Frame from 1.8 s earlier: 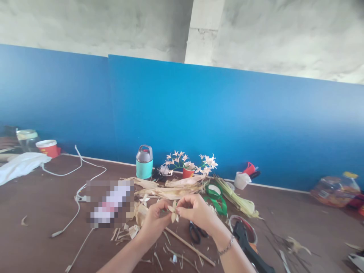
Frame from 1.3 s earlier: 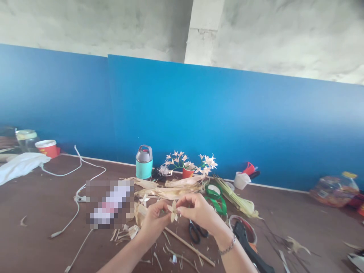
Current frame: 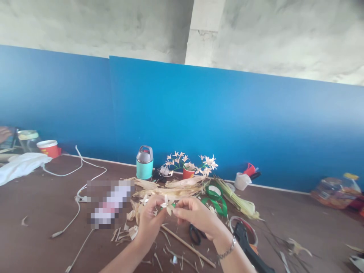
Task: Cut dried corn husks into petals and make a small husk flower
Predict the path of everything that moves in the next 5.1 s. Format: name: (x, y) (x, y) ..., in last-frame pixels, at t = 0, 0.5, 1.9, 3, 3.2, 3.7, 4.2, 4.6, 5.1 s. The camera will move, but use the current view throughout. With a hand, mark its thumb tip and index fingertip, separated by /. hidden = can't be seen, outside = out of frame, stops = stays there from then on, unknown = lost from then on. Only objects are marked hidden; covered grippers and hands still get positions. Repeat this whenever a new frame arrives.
right hand: (175, 212)/(176, 217) (178, 209)/(176, 215) (174, 210)/(173, 217) (177, 203)/(173, 207) (177, 209)/(171, 202) (173, 207)/(175, 213) (175, 209)/(174, 216) (174, 211)/(172, 213) (179, 200)/(174, 207)

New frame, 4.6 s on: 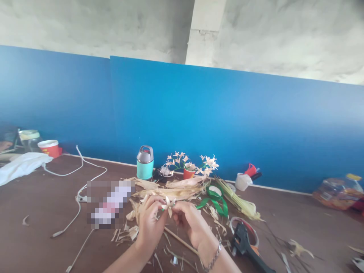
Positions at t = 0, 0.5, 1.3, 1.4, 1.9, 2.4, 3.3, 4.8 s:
small corn husk flower: (169, 206) (166, 203) (169, 203) (167, 202) (177, 216) (175, 211) (177, 221) (174, 218)
left hand: (167, 206)/(167, 214) (166, 203)/(167, 205) (169, 204)/(168, 207) (169, 202)/(168, 207) (175, 215)/(176, 218) (172, 213)/(172, 216) (173, 220)/(172, 224) (170, 222)/(173, 219)
right hand: (175, 211)/(173, 213) (179, 201)/(174, 208) (168, 209)/(168, 211) (170, 207)/(168, 207) (178, 206)/(180, 210) (177, 204)/(180, 207) (177, 211)/(178, 214) (179, 213)/(178, 214)

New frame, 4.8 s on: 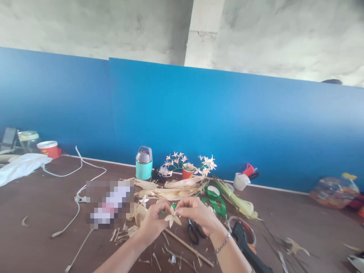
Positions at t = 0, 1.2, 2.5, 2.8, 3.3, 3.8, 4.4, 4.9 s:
small corn husk flower: (173, 218) (173, 219) (167, 204) (166, 204) (166, 203) (167, 202) (164, 202) (167, 200)
left hand: (169, 221)/(171, 219) (173, 222)/(170, 222) (166, 207)/(163, 209) (164, 206)/(163, 208) (162, 205)/(163, 210) (163, 207)/(166, 210) (169, 203)/(164, 204) (170, 203)/(168, 206)
right hand: (177, 212)/(176, 213) (177, 212)/(177, 214) (165, 216)/(168, 222) (170, 215)/(171, 216) (170, 212)/(169, 213) (167, 214)/(165, 217) (171, 208)/(168, 206) (170, 206)/(169, 211)

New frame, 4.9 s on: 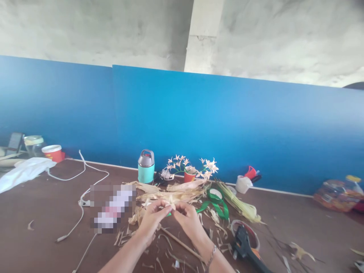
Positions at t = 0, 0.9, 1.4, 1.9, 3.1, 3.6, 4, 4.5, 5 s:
small corn husk flower: (170, 203) (162, 198) (157, 198) (165, 204) (163, 201) (164, 202) (165, 202) (177, 215) (179, 222)
black-handled scissors: hidden (196, 225) (176, 233) (176, 232) (194, 219) (194, 227) (193, 229) (194, 243) (194, 243)
left hand: (173, 206)/(171, 210) (167, 200)/(165, 205) (164, 199)/(162, 202) (171, 208)/(168, 211) (166, 204)/(165, 203) (161, 202)/(163, 202) (161, 204)/(162, 206) (172, 214)/(172, 218) (179, 226)/(180, 227)
right hand: (172, 210)/(171, 215) (203, 232)/(195, 222) (170, 232)/(169, 232) (169, 229)/(167, 232) (196, 226)/(197, 216) (194, 236)/(197, 223) (198, 240)/(194, 222) (183, 220)/(184, 227) (187, 226)/(188, 231)

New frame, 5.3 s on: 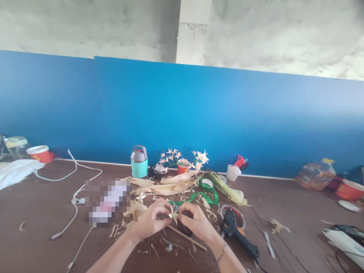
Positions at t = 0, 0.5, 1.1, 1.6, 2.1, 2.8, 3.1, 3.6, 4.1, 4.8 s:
small corn husk flower: (173, 215) (173, 222) (173, 220) (173, 217) (172, 220) (172, 222) (172, 223) (172, 225) (172, 222) (171, 219)
left hand: (173, 220)/(173, 222) (169, 230)/(172, 225) (174, 224)/(170, 224) (166, 213)/(171, 218) (175, 224)/(171, 223) (175, 226)/(171, 225) (176, 227)/(170, 227) (176, 228)/(170, 228) (176, 225)/(169, 226) (176, 224)/(169, 222)

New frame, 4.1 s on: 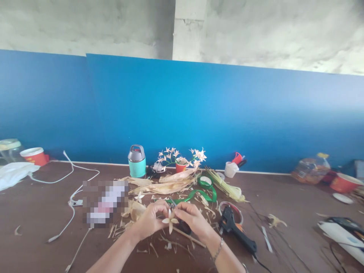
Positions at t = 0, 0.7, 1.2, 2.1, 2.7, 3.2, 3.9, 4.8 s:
small corn husk flower: (171, 221) (169, 217) (171, 224) (150, 192) hidden hidden hidden hidden
black-handled scissors: (184, 225) (184, 225) (184, 225) (184, 225) (184, 225) (184, 215) (187, 216) (188, 198)
left hand: (175, 223)/(168, 224) (175, 222)/(168, 221) (176, 227)/(170, 227) (144, 195)/(147, 198) (143, 196)/(148, 196) (141, 199)/(146, 198) (140, 185)/(138, 186) (143, 194)/(144, 198)
right hand: (175, 212)/(177, 219) (174, 211)/(176, 218) (176, 217)/(177, 221) (179, 209)/(179, 214) (187, 214)/(187, 211) (191, 221)/(188, 212) (198, 220)/(187, 207) (190, 203)/(188, 194)

